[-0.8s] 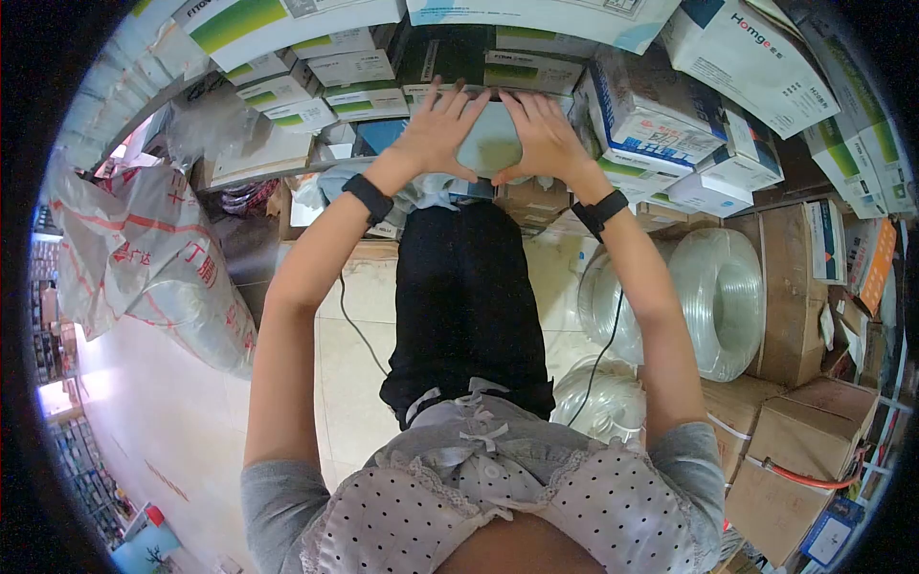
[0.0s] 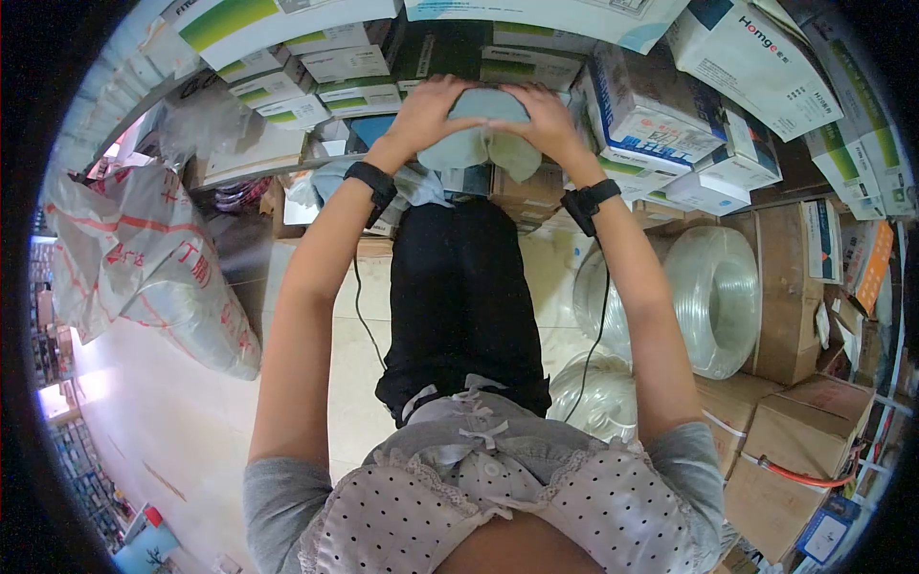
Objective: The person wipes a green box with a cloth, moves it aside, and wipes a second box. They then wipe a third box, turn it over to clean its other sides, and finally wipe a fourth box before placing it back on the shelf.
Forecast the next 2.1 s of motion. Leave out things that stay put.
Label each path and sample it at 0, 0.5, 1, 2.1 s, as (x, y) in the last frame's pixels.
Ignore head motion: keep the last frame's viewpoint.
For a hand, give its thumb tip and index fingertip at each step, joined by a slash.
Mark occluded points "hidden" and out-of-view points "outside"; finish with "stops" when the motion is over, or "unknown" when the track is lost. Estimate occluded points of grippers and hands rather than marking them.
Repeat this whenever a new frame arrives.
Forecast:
pale green cloth: (481, 129) (481, 120) (483, 119) (480, 107)
left hand: (483, 127)/(473, 83) (471, 147)/(471, 77) (489, 94)/(463, 75) (470, 116)/(452, 63)
right hand: (494, 131)/(508, 87) (495, 134)/(501, 83) (496, 92)/(514, 78) (492, 125)/(507, 66)

